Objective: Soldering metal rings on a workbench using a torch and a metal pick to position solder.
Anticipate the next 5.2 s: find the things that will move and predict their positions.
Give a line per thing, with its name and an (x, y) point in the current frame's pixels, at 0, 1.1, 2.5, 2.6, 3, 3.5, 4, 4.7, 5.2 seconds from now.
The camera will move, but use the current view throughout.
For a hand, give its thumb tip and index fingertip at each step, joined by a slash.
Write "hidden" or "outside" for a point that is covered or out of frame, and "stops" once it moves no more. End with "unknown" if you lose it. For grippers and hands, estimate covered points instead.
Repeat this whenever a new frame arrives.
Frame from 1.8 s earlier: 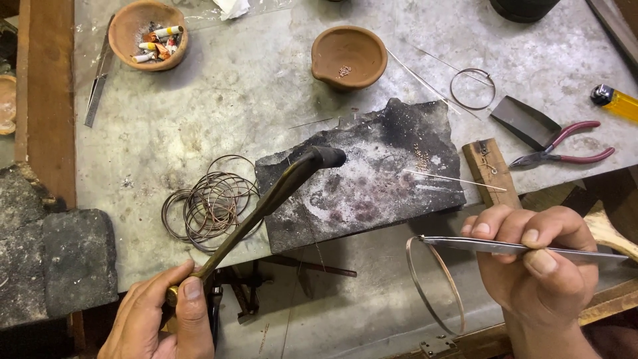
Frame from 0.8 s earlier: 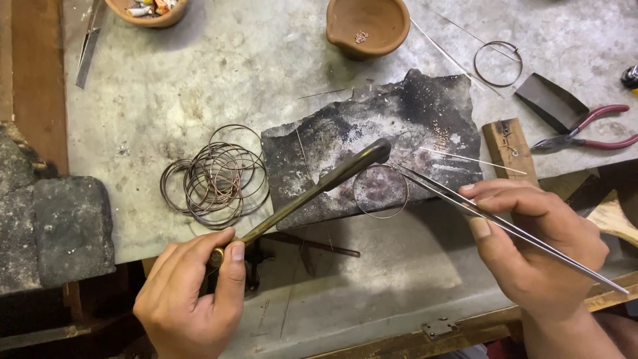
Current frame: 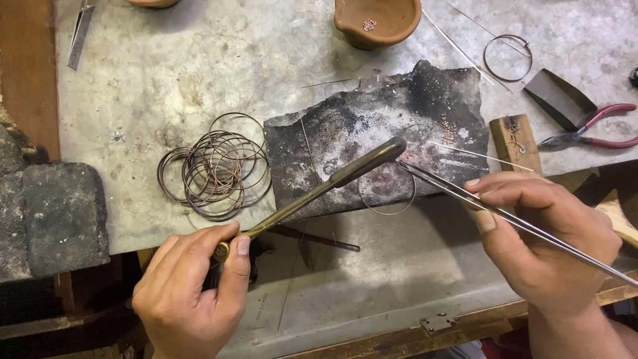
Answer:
brass gas torch: (304, 200) (315, 219) (274, 193) (281, 196) (300, 205) (282, 195) (301, 199) (291, 194) (263, 197)
long steel tweezers: (518, 223) (512, 182) (507, 165) (504, 167) (504, 167) (507, 175) (505, 191) (508, 192) (501, 187)
thin wire ring: (387, 187) (381, 182) (370, 174) (370, 174) (372, 173) (377, 180) (377, 180) (377, 180) (374, 154)
left hand: (242, 234)/(235, 227) (254, 248)/(247, 237) (202, 241)/(201, 232) (211, 241)/(208, 232) (231, 242)/(225, 233) (214, 236)/(212, 230) (240, 235)/(235, 232) (226, 238)/(222, 230) (192, 246)/(188, 236)
right hand: (475, 207)/(490, 201) (493, 175)/(488, 165) (504, 166)/(503, 148) (493, 166)/(499, 149) (480, 163)/(482, 152) (507, 183)/(511, 163) (490, 184)/(490, 176) (504, 198)/(509, 180) (480, 179)/(477, 167)

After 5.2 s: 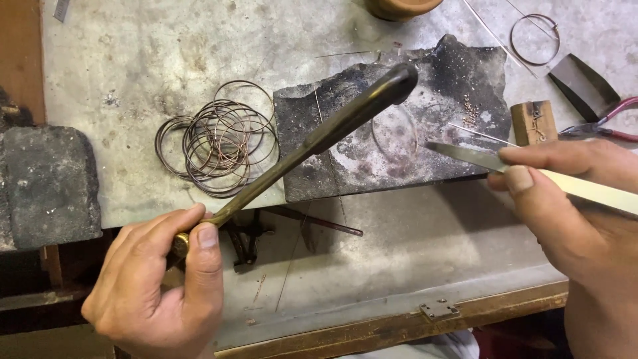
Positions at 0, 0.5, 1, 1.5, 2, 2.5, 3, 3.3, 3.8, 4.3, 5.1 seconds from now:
brass gas torch: (277, 173) (237, 166) (251, 175) (255, 172) (274, 186) (281, 192) (280, 190) (267, 186) (261, 188) (259, 189) (256, 185)
long steel tweezers: (533, 175) (532, 192) (538, 161) (522, 158) (515, 161) (511, 176) (513, 165) (514, 166) (559, 159) (567, 152) (574, 194)
thin wire ring: (395, 134) (379, 146) (379, 146) (395, 132) (395, 123) stops
silver solder wire: (488, 138) (488, 138) (488, 138) (488, 138) (488, 138) (488, 138) (488, 138) (488, 138) (488, 138) (488, 138) (527, 141)
left hand: (201, 221)/(196, 211) (164, 226)/(161, 212) (175, 227)/(175, 216) (176, 226)/(175, 218) (203, 222)/(197, 215) (208, 223)/(200, 219) (205, 221)/(203, 217) (193, 222)/(190, 217) (184, 227)/(182, 214) stops
right hand: (512, 165)/(508, 153) (528, 198)/(533, 166) (513, 173)/(501, 153) (495, 167)/(485, 149) (479, 161)/(475, 143) (476, 174)/(469, 158) (488, 165)/(486, 149) (489, 171)/(489, 147) (565, 167)/(580, 151) (568, 153)/(574, 144) (611, 233)/(619, 224)

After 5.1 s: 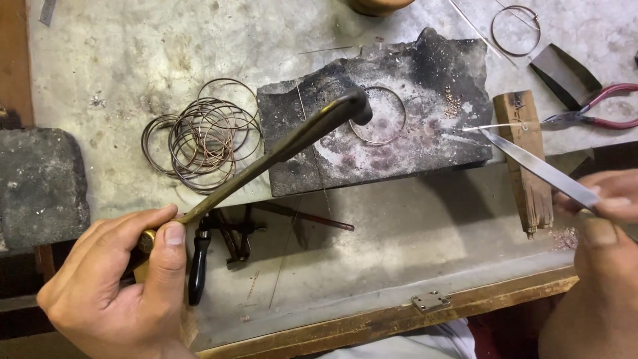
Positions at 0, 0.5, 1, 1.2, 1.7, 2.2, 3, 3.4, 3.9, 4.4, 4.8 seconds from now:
brass gas torch: (241, 178) (244, 179) (258, 184) (257, 187) (256, 183) (260, 187) (258, 184) (261, 185) (257, 184) stops
long steel tweezers: (558, 179) (560, 202) (503, 207) (497, 202) (493, 204) (502, 197) (497, 200) stops
silver solder wire: (501, 126) (504, 139) (467, 105) (445, 108) (451, 123) (448, 119) (450, 121) stops
left hand: (170, 217)/(169, 208) (171, 219)/(170, 209) (183, 218)/(181, 211) (184, 217)/(182, 214) (181, 214)/(178, 207) (186, 214)/(181, 207) (184, 215)/(180, 208) (188, 213)/(185, 207) (181, 213)/(179, 207) (182, 216)/(179, 208) (177, 216)/(176, 207)
right hand: (595, 217)/(602, 208) (571, 219)/(581, 213) (475, 197)/(494, 190) (474, 188)/(488, 187) (472, 191)/(488, 192) (484, 186)/(501, 183) (477, 186)/(492, 187) (482, 184)/(498, 183) (475, 184)/(490, 187) stops

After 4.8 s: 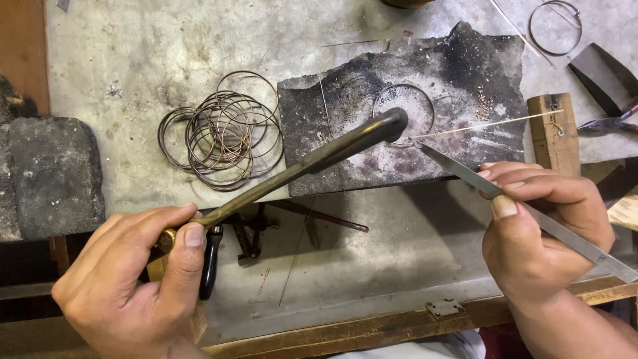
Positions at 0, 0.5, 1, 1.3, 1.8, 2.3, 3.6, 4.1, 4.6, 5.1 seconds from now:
brass gas torch: (270, 185) (246, 179) (231, 173) (224, 164) (192, 143) (221, 154) (258, 169) (257, 166) (260, 165) (283, 181)
long steel tweezers: (526, 210) (554, 222) (502, 311) (489, 298) (515, 304) (591, 128) (572, 111) (570, 109) (571, 141) (557, 154)
silver solder wire: (484, 125) (492, 153) stops
left hand: (191, 218)/(189, 208) (175, 220)/(170, 203) (168, 225)/(163, 208) (159, 224)/(155, 207) (134, 227)/(134, 206) (156, 220)/(154, 206) (186, 209)/(184, 198) (185, 209)/(182, 199) (197, 201)/(194, 200) (213, 212)/(211, 208)
right hand: (504, 195)/(521, 195) (576, 225)/(560, 215) (475, 313)/(469, 295) (466, 304)/(464, 286) (484, 306)/(489, 286) (569, 129)/(585, 117) (557, 113)/(570, 103) (547, 113)/(560, 102) (535, 149)/(536, 129) (534, 164)/(530, 149)

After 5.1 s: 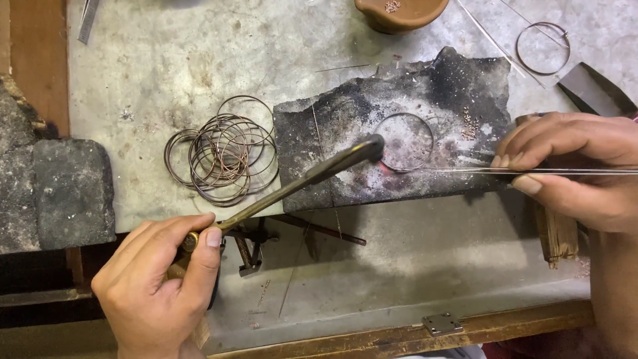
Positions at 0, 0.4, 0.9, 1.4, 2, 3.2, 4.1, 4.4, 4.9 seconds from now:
brass gas torch: (277, 195) (283, 207) (288, 209) (293, 211) stops

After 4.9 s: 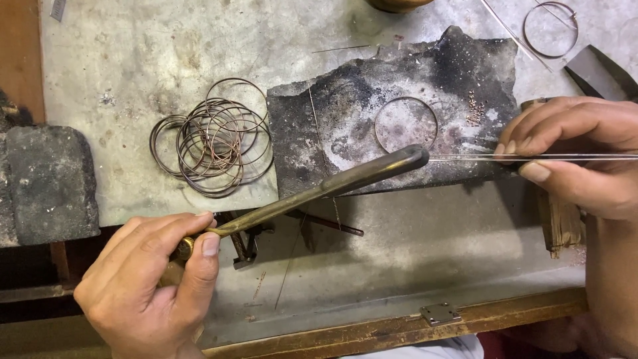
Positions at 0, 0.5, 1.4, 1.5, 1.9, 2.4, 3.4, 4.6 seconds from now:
brass gas torch: (291, 201) (289, 202) (288, 204) (290, 206) (289, 204) (292, 204) (288, 203) (246, 172)
long steel tweezers: (535, 158) (535, 156) (535, 157) (535, 157) (535, 157) (535, 156) (535, 155) (551, 134)
left hand: (211, 228)/(206, 217) (208, 229)/(204, 218) (206, 230)/(199, 216) (206, 231)/(202, 218) (208, 230)/(202, 216) (212, 228)/(206, 217) (208, 230)/(201, 216) (171, 220)/(171, 211)
right hand: (524, 166)/(524, 152) (524, 166)/(527, 150) (523, 164)/(525, 150) (523, 165)/(526, 151) (525, 166)/(526, 151) (525, 163)/(525, 149) (522, 162)/(525, 149) (519, 134)/(537, 117)

